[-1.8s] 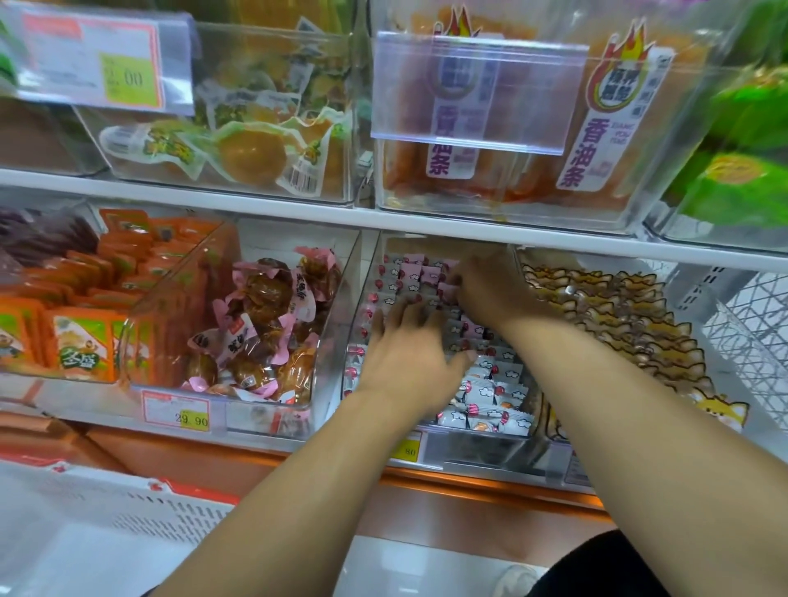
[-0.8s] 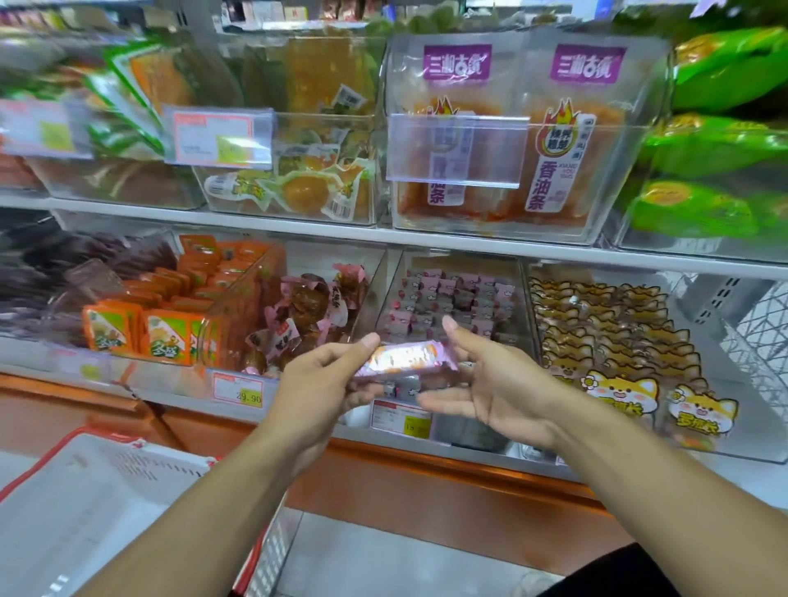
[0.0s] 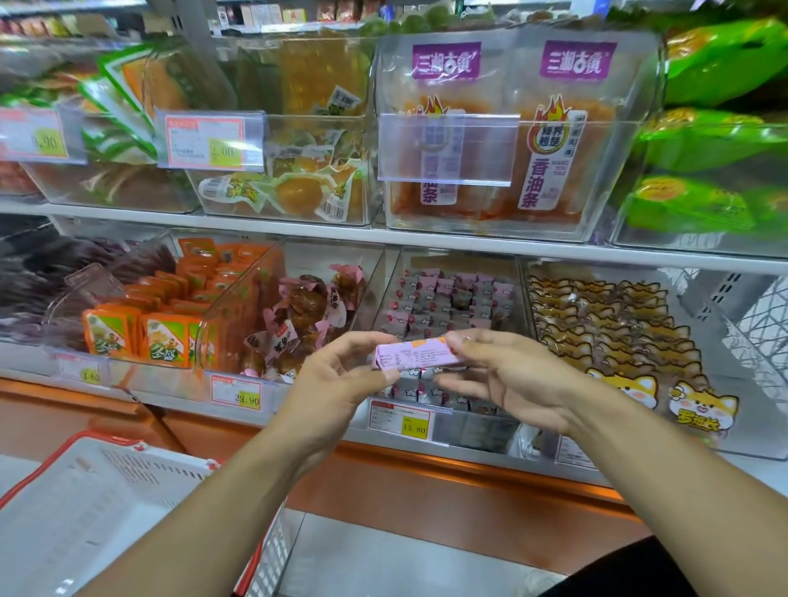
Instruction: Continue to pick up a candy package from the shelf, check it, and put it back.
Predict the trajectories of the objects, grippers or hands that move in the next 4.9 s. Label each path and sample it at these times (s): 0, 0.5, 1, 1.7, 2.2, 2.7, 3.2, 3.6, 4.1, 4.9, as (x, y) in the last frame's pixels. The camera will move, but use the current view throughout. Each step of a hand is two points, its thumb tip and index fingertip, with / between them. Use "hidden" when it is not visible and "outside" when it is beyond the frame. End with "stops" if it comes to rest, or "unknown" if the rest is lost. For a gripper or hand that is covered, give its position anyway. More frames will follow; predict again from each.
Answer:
pink candy packet: (417, 353) (424, 349) (475, 282) hidden hidden hidden hidden hidden hidden hidden
white candy packet: hidden hidden hidden hidden (441, 278) (394, 350) (404, 343) (420, 345) (417, 349) (449, 284)
left hand: (399, 375)/(397, 343) (398, 363)/(388, 343) (444, 373)/(441, 336) (448, 369)/(440, 340) (404, 335)/(392, 319) (382, 371)/(379, 339) (369, 344)/(372, 336) (387, 345)/(393, 339) (398, 378)/(396, 366) (451, 372)/(433, 346)
right hand: (446, 338)/(434, 344) (447, 349)/(448, 330) (478, 280)/(486, 266) (451, 293)/(446, 300) (477, 275)/(467, 268) (425, 324)/(411, 341) (436, 344)/(430, 324) (432, 363)/(431, 333) (432, 339)/(427, 339) (457, 287)/(448, 272)

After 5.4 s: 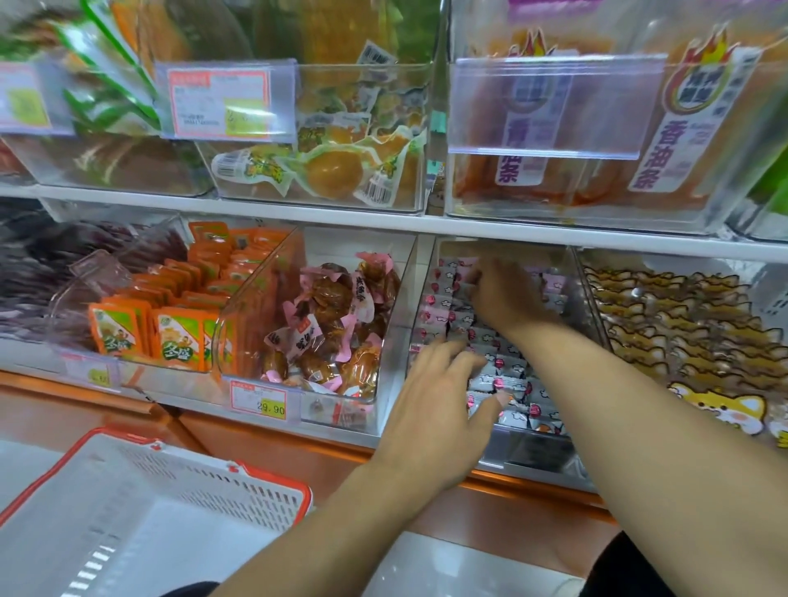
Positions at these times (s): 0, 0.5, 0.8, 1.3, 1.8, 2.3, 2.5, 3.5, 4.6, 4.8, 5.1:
white candy packet: hidden (484, 263) (443, 335) (450, 367) (463, 374) (473, 367) (478, 348) (463, 273) hidden hidden hidden
left hand: (507, 386)/(488, 354) (449, 358)/(443, 344) (419, 346)/(420, 351) (439, 375)/(435, 352) (429, 372)/(420, 352) (434, 364)/(427, 354) (440, 361)/(430, 354) (513, 401)/(478, 334) (389, 354)/(387, 351) (401, 366)/(391, 352) (386, 342)/(413, 353)
right hand: (474, 286)/(466, 290) (521, 241)/(516, 249) (491, 341)/(475, 334) (486, 351)/(469, 358) (490, 395)/(477, 349) (498, 381)/(484, 342) (504, 355)/(496, 332) (460, 277)/(456, 281) (484, 332)/(463, 344) (466, 337)/(445, 365) (461, 366)/(451, 348)

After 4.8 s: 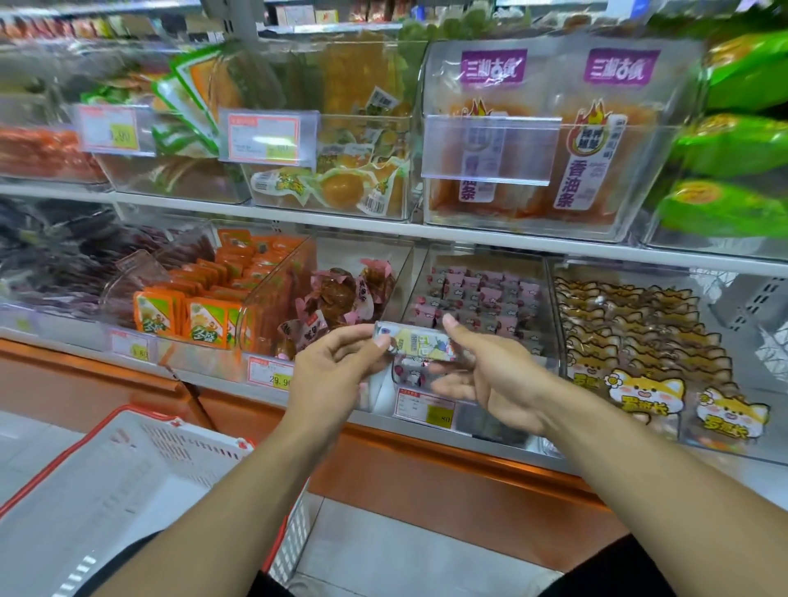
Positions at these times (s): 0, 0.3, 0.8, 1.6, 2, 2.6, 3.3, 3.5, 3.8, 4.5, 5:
white candy packet: (415, 341) (412, 341) (414, 343) (429, 346) (436, 313) (466, 271) hidden hidden hidden hidden hidden
white candy packet: hidden hidden hidden hidden hidden hidden hidden hidden (447, 257) (430, 353) (434, 358)
left hand: (387, 338)/(381, 330) (376, 320)/(398, 332) (398, 361)/(388, 326) (418, 366)/(418, 326) (423, 315)/(410, 304) (472, 366)/(457, 323) (476, 371)/(459, 325) (472, 372)/(459, 327) (433, 341)/(433, 321) (410, 361)/(404, 335) (400, 343)/(410, 349)
right hand: (440, 320)/(425, 346) (435, 343)/(429, 329) (437, 330)/(425, 340) (446, 324)/(437, 330) (461, 322)/(455, 293) (467, 262)/(480, 262) (447, 283)/(438, 273) (444, 276)/(433, 281) (476, 246)/(473, 241) (462, 331)/(447, 350) (444, 382)/(445, 341)

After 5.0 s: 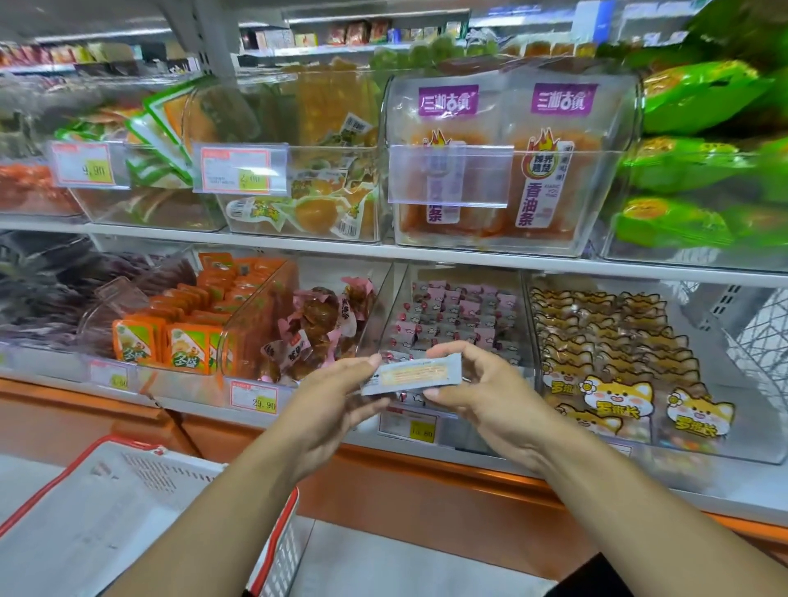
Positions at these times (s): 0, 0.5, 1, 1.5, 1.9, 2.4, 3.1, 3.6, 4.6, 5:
white candy packet: (412, 374) (413, 366) (420, 354) (451, 278) (421, 288) hidden hidden hidden hidden hidden
pink candy packet: hidden hidden hidden hidden hidden hidden (414, 320) (419, 358) (430, 349) (465, 285)
left hand: (379, 361)/(389, 366) (393, 371)/(386, 350) (401, 376)/(391, 347) (444, 374)/(435, 333) (456, 391)/(434, 345) (458, 388)/(437, 351) (388, 338)/(383, 339) (400, 387)/(394, 352) (405, 383)/(396, 349) (454, 385)/(442, 348)
right hand: (423, 398)/(422, 358) (429, 374)/(423, 358) (435, 363)/(432, 346) (447, 277)/(466, 277) (422, 289)/(419, 276) (440, 295)/(436, 299) (458, 327)/(448, 317) (445, 333)/(428, 359) (456, 344)/(450, 342) (469, 284)/(486, 279)

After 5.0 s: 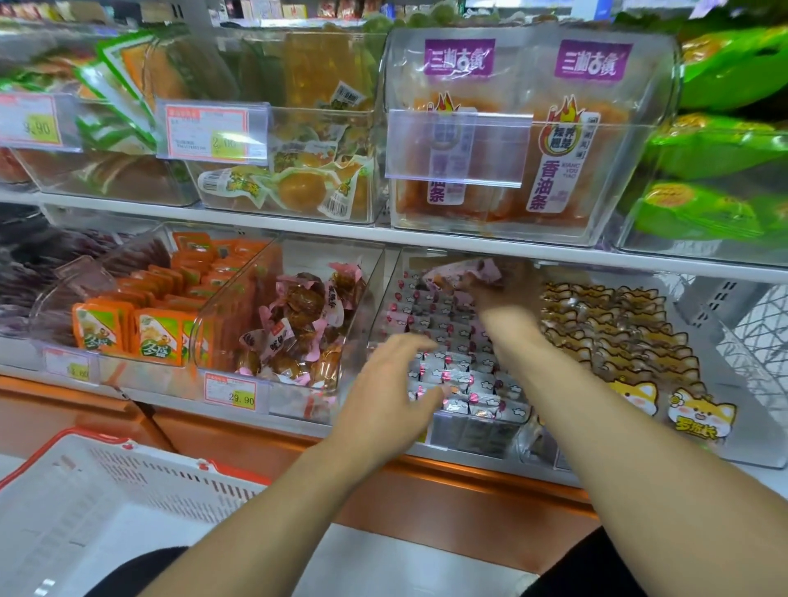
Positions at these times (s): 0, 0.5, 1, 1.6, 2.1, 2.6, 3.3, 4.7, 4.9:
pink candy packet: (462, 275) (436, 268) (436, 274) (428, 277) stops
pink candy packet: hidden hidden hidden hidden (444, 273) (389, 330) (405, 359) (452, 277) hidden
left hand: (449, 382)/(437, 342) (461, 369)/(435, 338) (460, 372)/(437, 339) (457, 382)/(436, 349) (413, 348)/(407, 327) (360, 341)/(361, 338) (364, 345)/(373, 352) (454, 374)/(442, 344) (455, 373)/(442, 344)
right hand: (467, 273)/(485, 268) (446, 266)/(442, 261) (448, 277)/(433, 268) (454, 292)/(445, 294) (483, 258)/(487, 255) (436, 320)/(434, 317) (423, 376)/(415, 345) (464, 273)/(457, 266) (459, 297)/(444, 291)

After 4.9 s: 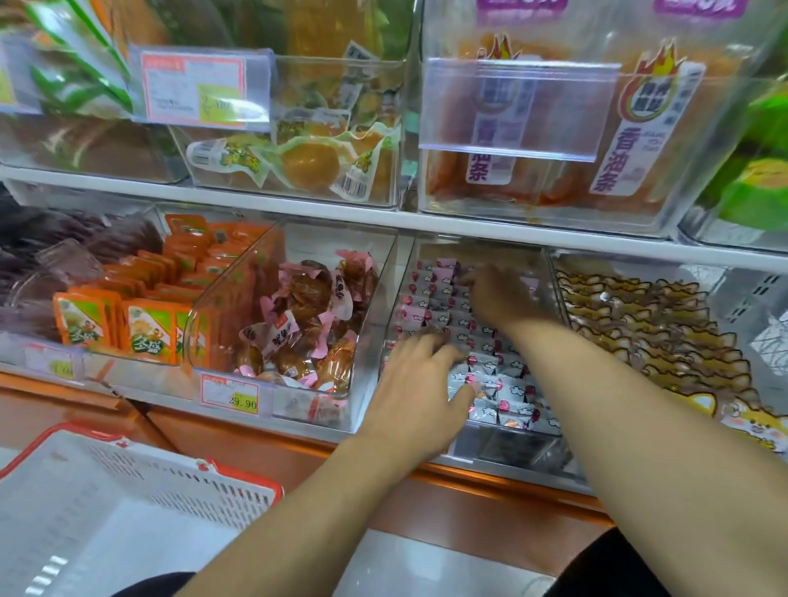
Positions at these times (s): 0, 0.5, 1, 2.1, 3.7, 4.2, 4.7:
white candy packet: hidden (487, 262) (437, 326) (440, 360) (489, 265) hidden hidden
left hand: (481, 377)/(465, 344) (476, 375)/(464, 343) (398, 335)/(396, 329) (418, 378)/(403, 339) (486, 373)/(465, 333) (485, 376)/(467, 337) (466, 333)/(454, 309)
right hand: (480, 290)/(462, 282) (506, 247)/(493, 251) (476, 320)/(464, 318) (477, 362)/(466, 336) (492, 255)/(494, 243) unknown

